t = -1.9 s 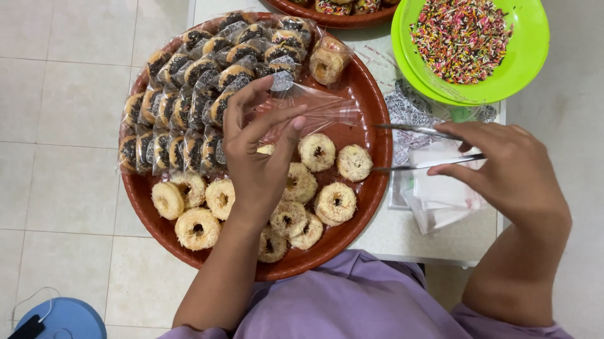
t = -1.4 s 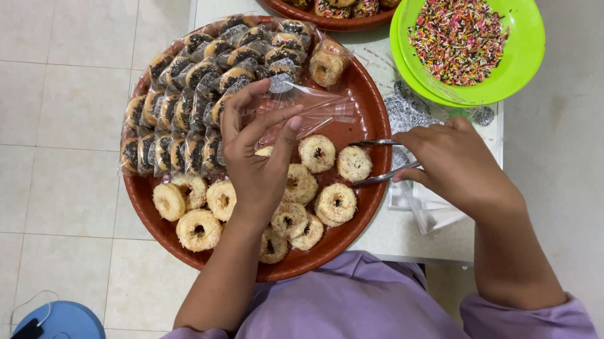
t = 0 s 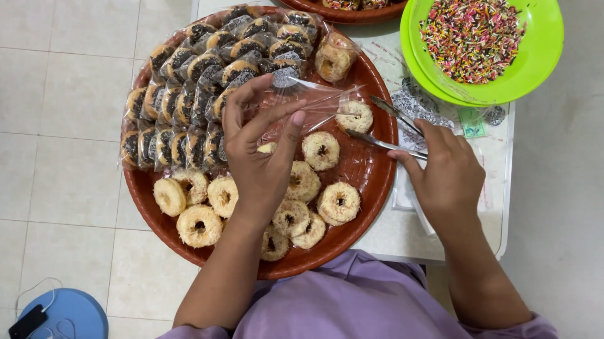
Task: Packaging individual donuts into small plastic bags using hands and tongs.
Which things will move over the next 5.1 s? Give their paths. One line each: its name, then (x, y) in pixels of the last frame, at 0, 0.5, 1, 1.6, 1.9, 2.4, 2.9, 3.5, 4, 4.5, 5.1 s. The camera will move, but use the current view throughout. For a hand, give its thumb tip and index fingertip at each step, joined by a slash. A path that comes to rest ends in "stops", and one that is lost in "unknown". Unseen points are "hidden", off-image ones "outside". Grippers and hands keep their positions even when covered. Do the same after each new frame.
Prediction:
metal tongs: (401, 134) (388, 139) (430, 129) (451, 131) (440, 134) (432, 139) (427, 137) (423, 139) (408, 142) (409, 141) (418, 141)
small clear plastic bag: (319, 105) (317, 105) (321, 106) (332, 112) (332, 114) (334, 115) (336, 119) (330, 129) (329, 136) stops
cheese-topped mini donut: (354, 118) (354, 118) (378, 110) (390, 124) (379, 130) (372, 131) (370, 133) (363, 135) (353, 140) stops
left hand: (299, 114)/(300, 103) (301, 114)/(300, 101) (303, 114)/(302, 99) (313, 119)/(315, 99) (319, 121)/(320, 102) (326, 126)/(327, 108) (332, 134)/(336, 113) (342, 149)/(295, 77) (341, 146)/(301, 84) (341, 148)/(309, 89) (339, 148)/(308, 91)
right hand: (391, 151)/(417, 123) (376, 152)/(404, 129) (421, 147)/(440, 112) (455, 152)/(466, 113) (441, 156)/(451, 116) (428, 160)/(442, 123) (423, 157)/(441, 124) (415, 155)/(434, 127) (403, 156)/(421, 127) (410, 161)/(425, 126) (424, 159)/(436, 123)

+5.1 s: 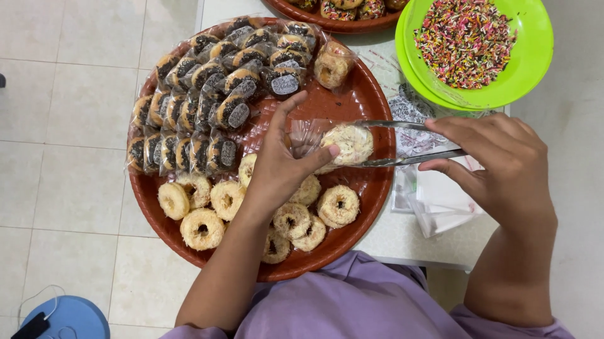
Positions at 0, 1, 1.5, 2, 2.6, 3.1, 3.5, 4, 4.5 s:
metal tongs: (413, 143) (431, 143) (427, 144) (418, 148) (428, 148) (417, 150) (416, 151) (418, 115) (404, 101)
cheese-topped mini donut: (347, 144) (347, 140) (337, 144) (330, 146) (332, 144) (327, 145) (326, 144) (323, 139) (329, 147)
left hand: (336, 151)/(307, 96) (334, 148)/(304, 94) (340, 149)/(310, 95) (342, 151)/(315, 96) (340, 149)/(312, 93) (342, 149)/(315, 95) (342, 155)/(309, 92) (336, 147)/(314, 99) (341, 150)/(323, 108)
right hand: (420, 161)/(430, 126) (439, 155)/(449, 133) (431, 157)/(441, 137) (422, 159)/(436, 139) (433, 157)/(446, 142) (420, 160)/(432, 143) (420, 160)/(432, 143) (426, 146)/(424, 116) (423, 123)/(386, 127)

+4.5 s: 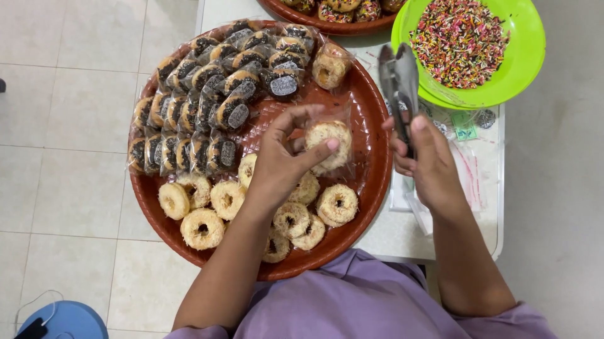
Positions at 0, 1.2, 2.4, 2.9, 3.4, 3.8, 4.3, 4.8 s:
metal tongs: (401, 99) (404, 113) (407, 121) (427, 99) (460, 84) (413, 89) (368, 40) (359, 49)
small clear plastic bag: (328, 139) (342, 144) (344, 150) (351, 132) (350, 128) (351, 128) (330, 84) (321, 84)
cheese-topped mini donut: (327, 144) (343, 152) (344, 162) (348, 143) (345, 135) (348, 134) (328, 88) (321, 86)
left hand: (340, 147)/(322, 107) (315, 125)/(319, 131) (319, 127)/(324, 131) (345, 150)/(339, 123) (339, 146)/(332, 110) (337, 152)/(324, 101) (302, 123)/(278, 88) (302, 125)/(281, 89)
right hand: (420, 120)/(384, 125) (358, 123)/(361, 118) (365, 132)/(367, 132) (377, 111)/(377, 110) (438, 112)/(409, 92) (363, 135)/(372, 103) (335, 78)/(347, 60) (329, 85)/(342, 59)

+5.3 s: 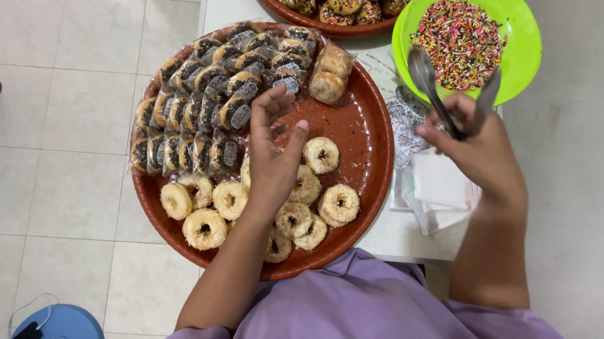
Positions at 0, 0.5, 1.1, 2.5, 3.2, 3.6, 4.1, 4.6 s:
metal tongs: (458, 99) (436, 143) (440, 144) (419, 101) (438, 115) (400, 129) (394, 150) (380, 144)
small clear plastic bag: hidden (440, 183) (438, 182) (351, 145) (332, 134) (332, 130) (335, 138) (349, 138)
left hand: (302, 122)/(283, 90) (303, 120)/(287, 92) (303, 121)/(290, 94) (335, 148)/(334, 140) (329, 144)/(318, 121) (329, 142)/(315, 119) (333, 147)/(325, 122) (324, 132)/(335, 131)
right hand: (417, 129)/(433, 124) (438, 162)/(453, 159) (435, 161)/(441, 148) (350, 141)/(380, 133) (484, 114)/(397, 106) (408, 147)/(403, 131) (399, 163)/(387, 148) (382, 156)/(379, 133)

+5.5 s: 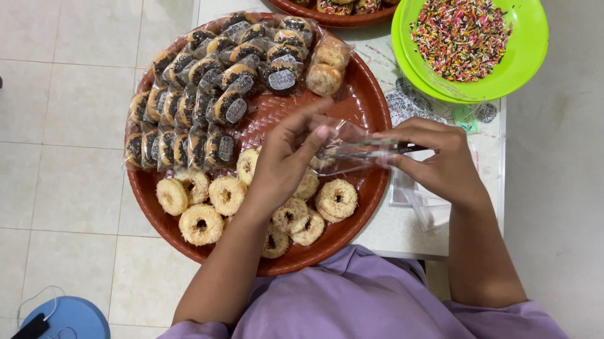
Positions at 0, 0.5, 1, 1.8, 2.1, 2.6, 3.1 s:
metal tongs: (376, 148) (391, 137) (399, 134) (401, 126) (400, 130) (335, 159) (393, 137)
small clear plastic bag: (347, 147) (353, 135) (363, 142) (343, 125) (298, 92) (291, 90) (318, 96)
cheese-topped mini donut: (303, 185) (303, 185) (303, 185) (303, 185) (303, 185) (303, 185) (333, 146)
left hand: (325, 129)/(331, 104) (326, 142)/(335, 106) (339, 171)/(351, 114) (324, 130)/(325, 116) (271, 103)/(269, 93) (251, 109)/(258, 96) (285, 109)/(285, 92)
right hand: (375, 157)/(376, 137) (391, 150)/(396, 121) (402, 145)/(406, 124) (392, 145)/(395, 112) (391, 157)/(390, 112) (345, 176)/(326, 139) (397, 159)/(386, 117)

